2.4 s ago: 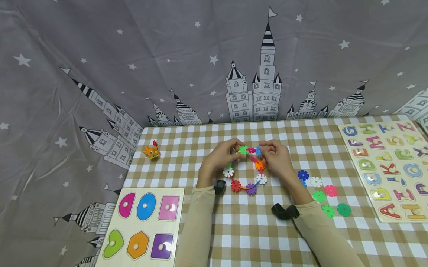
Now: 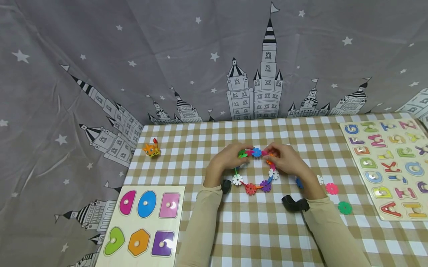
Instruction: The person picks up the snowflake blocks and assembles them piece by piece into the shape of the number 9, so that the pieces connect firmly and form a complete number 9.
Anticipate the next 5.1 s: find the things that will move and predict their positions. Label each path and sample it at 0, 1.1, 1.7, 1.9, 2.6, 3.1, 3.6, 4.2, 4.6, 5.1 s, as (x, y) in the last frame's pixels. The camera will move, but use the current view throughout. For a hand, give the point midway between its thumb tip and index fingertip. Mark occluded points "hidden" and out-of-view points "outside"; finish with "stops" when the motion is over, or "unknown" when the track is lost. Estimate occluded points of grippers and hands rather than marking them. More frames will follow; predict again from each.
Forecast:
multicolored snowflake block ring: (255, 171) (254, 172) (255, 173) (256, 173) (260, 172) (257, 173) (257, 175) (257, 176) stops
left hand: (244, 154) (246, 152) (246, 152) (247, 152) (249, 153) (247, 155) (250, 157) (251, 157) (252, 159) (247, 160)

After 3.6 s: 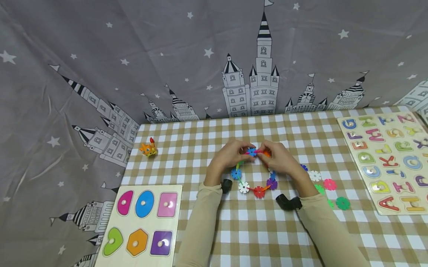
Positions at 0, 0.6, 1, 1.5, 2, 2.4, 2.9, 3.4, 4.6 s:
right hand: (250, 155) (251, 156) (251, 157) (255, 160) (253, 160) (252, 161) (251, 158) (258, 157) (259, 160)

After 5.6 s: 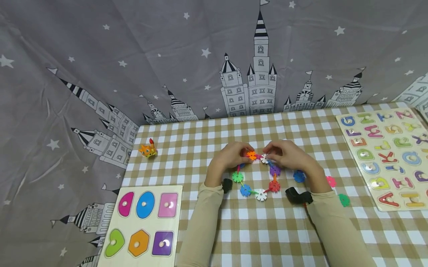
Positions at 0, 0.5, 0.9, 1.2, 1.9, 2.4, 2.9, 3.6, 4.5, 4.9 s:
dark blue snowflake block: hidden (301, 169) (301, 166) (298, 164) (285, 155) (277, 155) (273, 158) (271, 157) stops
left hand: (245, 156) (239, 152) (239, 152) (238, 151) (240, 152) (252, 158) (255, 158) (256, 158) (253, 157) (252, 157)
right hand: (257, 155) (283, 159) (291, 165) (289, 164) (276, 152) (267, 153) (264, 157) (266, 158) (286, 172) (287, 174)

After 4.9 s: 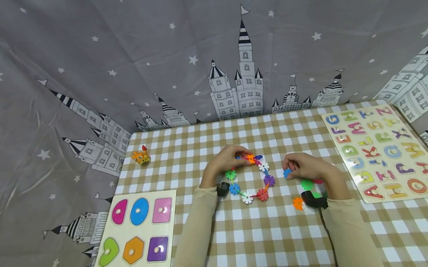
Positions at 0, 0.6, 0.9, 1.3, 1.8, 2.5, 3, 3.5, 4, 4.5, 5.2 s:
multicolored snowflake block ring: (250, 178) (250, 178) (250, 179) (251, 179) (251, 179) (251, 179) (251, 178) (242, 171) (243, 171) (245, 173) (245, 174)
dark blue snowflake block: (258, 157) (258, 158) (259, 157) (260, 158) (260, 158) (259, 158) (259, 158) (247, 150) (248, 150) (249, 149) (254, 154)
light blue snowflake block: (288, 173) (274, 162) (272, 158) (270, 157) (268, 158) (265, 156) (265, 156) (253, 149) (255, 148) (255, 148) (260, 153)
white snowflake block: hidden hidden hidden hidden hidden hidden hidden (305, 171) (303, 172) (286, 155) (271, 148)
left hand: (243, 158) (246, 160) (246, 160) (247, 160) (247, 160) (245, 159) (245, 158) (233, 151) (234, 151) (246, 150) (243, 155)
right hand: (277, 174) (267, 158) (264, 152) (261, 151) (259, 152) (257, 155) (256, 154) (289, 162) (292, 170) (278, 153) (264, 148)

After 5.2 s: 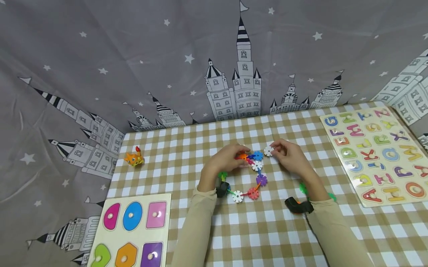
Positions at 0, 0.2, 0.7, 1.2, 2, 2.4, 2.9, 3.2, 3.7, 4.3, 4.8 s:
light blue snowflake block: hidden hidden hidden hidden hidden hidden hidden hidden hidden (232, 161) (233, 151)
white snowflake block: (269, 151) (267, 153) (265, 152) (266, 152) (266, 152) (265, 156) (263, 157) (263, 154) (265, 154) (266, 153) (268, 152)
left hand: (241, 157) (234, 155) (234, 157) (236, 157) (246, 153) (249, 157) (247, 157) (241, 158) (242, 160) (225, 161) (228, 152)
right hand: (262, 150) (263, 152) (259, 153) (259, 152) (260, 152) (256, 156) (256, 159) (256, 156) (257, 156) (259, 155) (261, 154)

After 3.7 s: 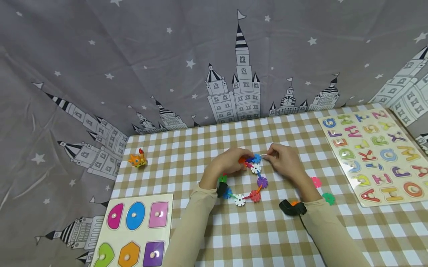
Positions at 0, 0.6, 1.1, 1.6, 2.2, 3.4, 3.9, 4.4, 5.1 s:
multicolored snowflake block ring: (244, 180) (243, 177) (240, 170) (236, 166) (235, 165) (232, 163) (231, 163) (230, 163) (229, 158)
light blue snowflake block: hidden (232, 162) (233, 152) (232, 150) (231, 150) (232, 147) stops
left hand: (241, 161) (225, 162) (229, 153) (250, 158) (249, 154) stops

